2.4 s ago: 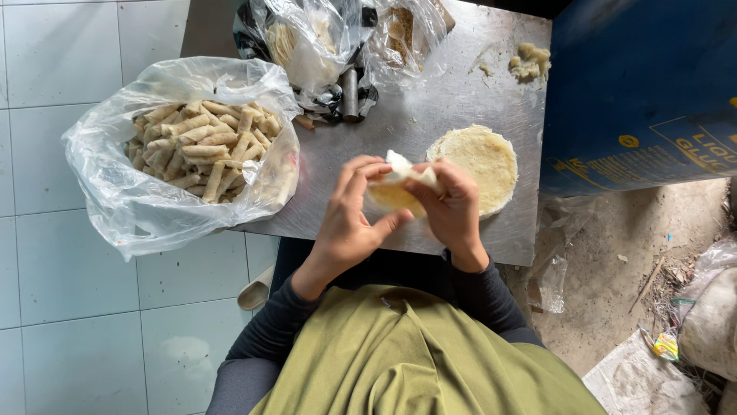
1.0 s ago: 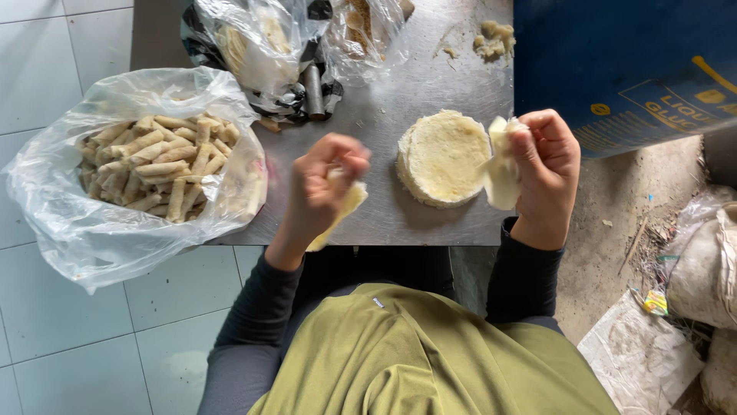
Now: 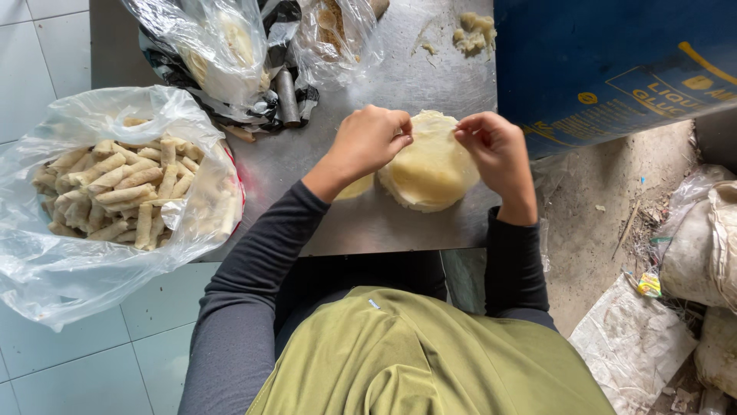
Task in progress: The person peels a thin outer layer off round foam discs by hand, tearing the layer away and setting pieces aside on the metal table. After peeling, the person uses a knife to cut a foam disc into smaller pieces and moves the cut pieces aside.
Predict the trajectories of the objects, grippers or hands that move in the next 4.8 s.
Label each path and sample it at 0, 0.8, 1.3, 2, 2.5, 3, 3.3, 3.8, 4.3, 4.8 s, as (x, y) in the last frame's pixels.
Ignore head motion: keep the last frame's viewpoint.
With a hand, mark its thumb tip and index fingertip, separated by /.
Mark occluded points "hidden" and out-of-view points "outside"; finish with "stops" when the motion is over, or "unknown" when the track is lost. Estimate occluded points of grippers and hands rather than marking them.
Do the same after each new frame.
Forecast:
thin round pale yellow sheet: hidden hidden hidden hidden hidden hidden hidden (358, 191) (374, 183) (467, 136)
thin round pale yellow sheet: (357, 186) (357, 186) (362, 166) (337, 181) (345, 188) (364, 194) (355, 184) (345, 204) (341, 202) (318, 189)
left hand: (414, 138)/(411, 131) (417, 131)/(403, 117) (346, 179)/(328, 157) (330, 192)/(328, 170) (336, 190)/(339, 173) (333, 195)/(343, 178) (356, 198)/(356, 176) (327, 187)/(341, 174) (314, 183)/(326, 180) (289, 177)/(277, 170)
right hand: (456, 133)/(457, 127) (437, 140)/(457, 116) (374, 167)/(374, 156) (338, 212)/(336, 182) (362, 185)/(358, 181) (372, 171)/(361, 161) (351, 189)/(362, 163) (370, 169)/(362, 165) (381, 158)/(380, 160) (477, 113)/(467, 120)

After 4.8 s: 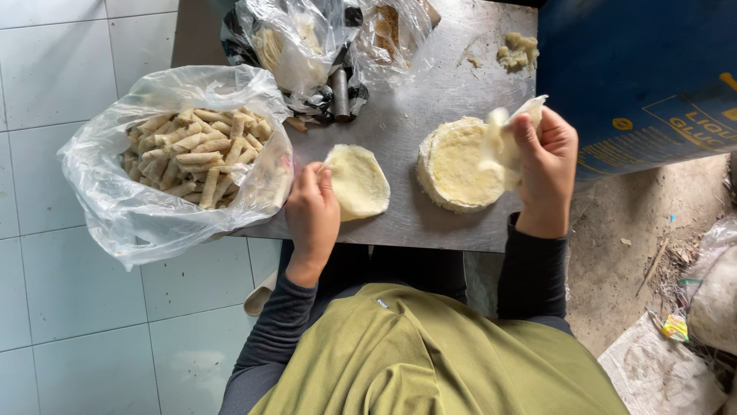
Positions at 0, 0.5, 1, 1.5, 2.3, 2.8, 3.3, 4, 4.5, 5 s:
thin round pale yellow sheet: (507, 141) (493, 175) (469, 157) (468, 161) stops
thin round pale yellow sheet: (356, 182) (339, 183) (339, 183) (339, 183) (339, 183) (344, 189) (344, 187) (346, 182) (362, 185) (367, 181)
left hand: (330, 169)/(319, 162) (497, 150)/(502, 133) (427, 163)/(434, 166) (429, 182)/(442, 181) (440, 191)/(443, 184) (333, 229)/(315, 217) (325, 234)/(316, 231) (322, 222)/(318, 209) (388, 205)/(377, 194) (362, 190)/(369, 182)
right hand: (519, 120)/(507, 128) (494, 159)/(509, 135) (453, 193)/(448, 178) (498, 195)/(494, 182) (496, 192)/(492, 188) (374, 229)/(370, 216) (348, 233)/(346, 218) (346, 214)/(347, 211) (394, 201)/(389, 195) (411, 186)/(405, 184)

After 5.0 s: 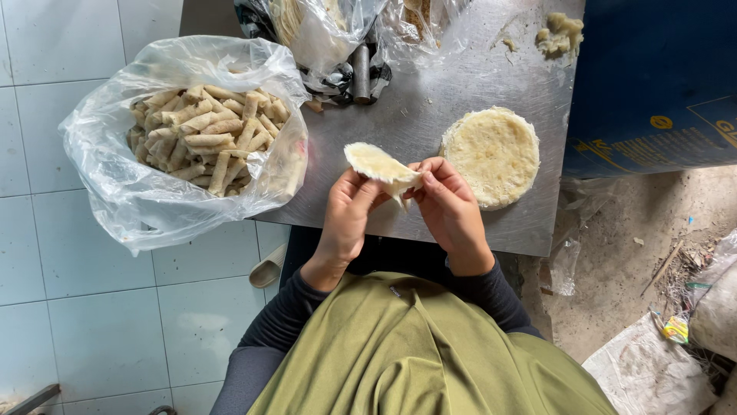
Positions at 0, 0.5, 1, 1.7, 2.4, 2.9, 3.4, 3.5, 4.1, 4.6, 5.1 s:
thin round pale yellow sheet: hidden hidden hidden (411, 196) (417, 195) (417, 204) (424, 205) (423, 204) (429, 209) (437, 202) (564, 181)
thin round pale yellow sheet: (383, 169) (387, 168) (382, 176) (388, 189) (386, 183) (395, 190) (395, 197) (392, 187) (390, 193) (394, 207) (361, 156)
left hand: (376, 176)/(384, 168) (390, 192)/(389, 184) (393, 185)/(391, 178) (370, 177)/(373, 173) (368, 175)/(376, 168) (387, 180)/(383, 174) (395, 183)/(387, 179) (387, 179)/(382, 176) (391, 179)/(386, 174) (397, 187)/(396, 184) (375, 162)/(364, 150)
right hand: (429, 176)/(422, 174) (398, 193)/(405, 177) (408, 186)/(405, 176) (417, 180)/(415, 173) (423, 177)/(424, 170) (415, 180)/(418, 173) (408, 185)/(411, 174) (420, 177)/(417, 174) (422, 178)/(418, 174) (472, 157)/(459, 156) (599, 160)/(588, 156)

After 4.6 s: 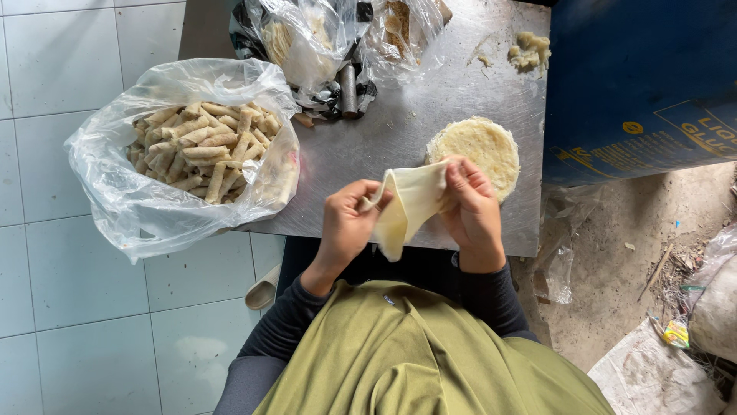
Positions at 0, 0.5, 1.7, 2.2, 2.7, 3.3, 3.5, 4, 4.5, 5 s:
thin round pale yellow sheet: (419, 196) (536, 176) (496, 151) (496, 149) (496, 149) (496, 149) hidden hidden hidden hidden
thin round pale yellow sheet: (386, 217) (352, 169) (331, 173) (347, 177) (350, 176) (452, 202) (483, 179) (501, 174) (468, 166) (468, 160)
left hand: (387, 197)/(387, 194) (366, 174)/(355, 163) (430, 177)/(436, 182) (347, 160)/(340, 138) (351, 158)/(344, 152) (465, 176)/(484, 161) (485, 159)/(510, 144) (477, 138)/(482, 128) (451, 134)/(449, 125) (430, 108)/(420, 98)
right hand: (457, 165)/(445, 165) (574, 161)/(563, 158) (488, 206)/(480, 203) (490, 207)/(477, 195) (424, 204)/(417, 195) (456, 197)/(476, 182) (484, 187)/(500, 152) (533, 167)/(541, 160) (498, 146)/(503, 143) (505, 142)/(519, 133)

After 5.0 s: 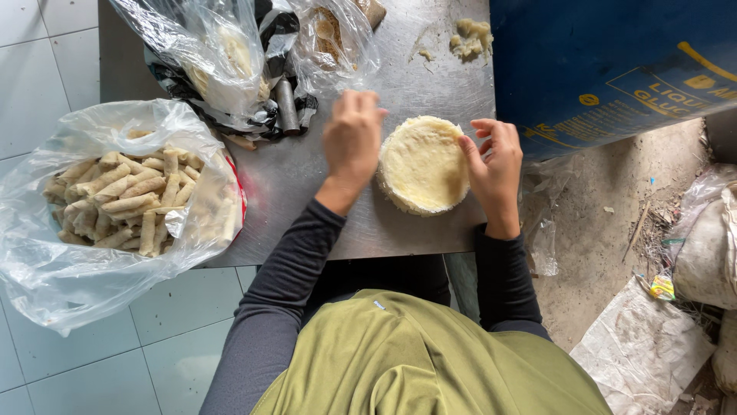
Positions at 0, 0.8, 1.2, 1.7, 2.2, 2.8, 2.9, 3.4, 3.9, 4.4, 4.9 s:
steel kitchen knife: (284, 96) (296, 67) (490, 128) (505, 158) (445, 170) (437, 167) (437, 167) (435, 153) (435, 156) stops
left hand: (383, 109)/(371, 101) (304, 86)/(310, 74) (444, 212)/(453, 179) (439, 199)/(453, 148) (402, 152)/(470, 125) (384, 156)/(458, 136) stops
right hand: (461, 136)/(474, 125) (440, 182)/(446, 171) (448, 191)/(449, 170) (477, 209)/(504, 182) (436, 208)/(449, 174) (426, 211)/(440, 172) (425, 211)/(440, 173) (415, 199)/(433, 159) (420, 201)/(435, 161) (422, 204)/(434, 164) (420, 211)/(434, 171)

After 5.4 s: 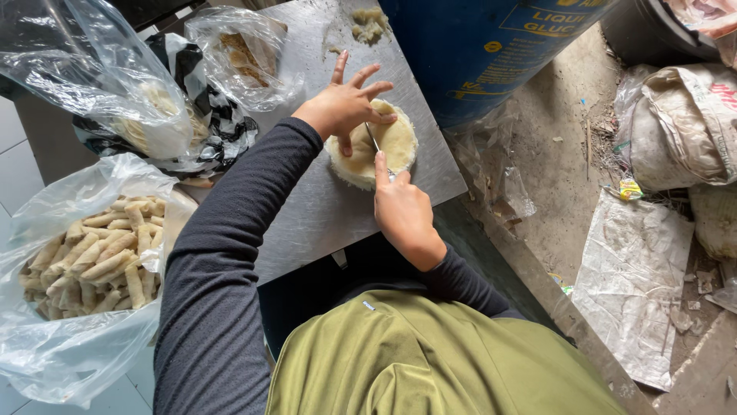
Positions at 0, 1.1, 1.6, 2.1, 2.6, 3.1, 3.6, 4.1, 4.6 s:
steel kitchen knife: (374, 142) (376, 145) (376, 147) (375, 148) (373, 149) (372, 137) (396, 192) (386, 139) (370, 127)
left hand: (339, 160)/(397, 121) (341, 162)/(399, 123) (337, 156)/(397, 119) (335, 153)/(397, 114) (333, 149)/(394, 109) (336, 150)/(395, 110) (336, 150)/(396, 105) (361, 123)/(344, 82) (366, 131)/(354, 96)
right hand: (387, 194)/(385, 153) (388, 193)/(384, 152) (388, 194)/(382, 153) (390, 198)/(382, 158) (388, 191)/(382, 155) (381, 177)/(374, 137) (416, 249)/(412, 209) (400, 184)/(398, 148) (380, 170)/(378, 134)

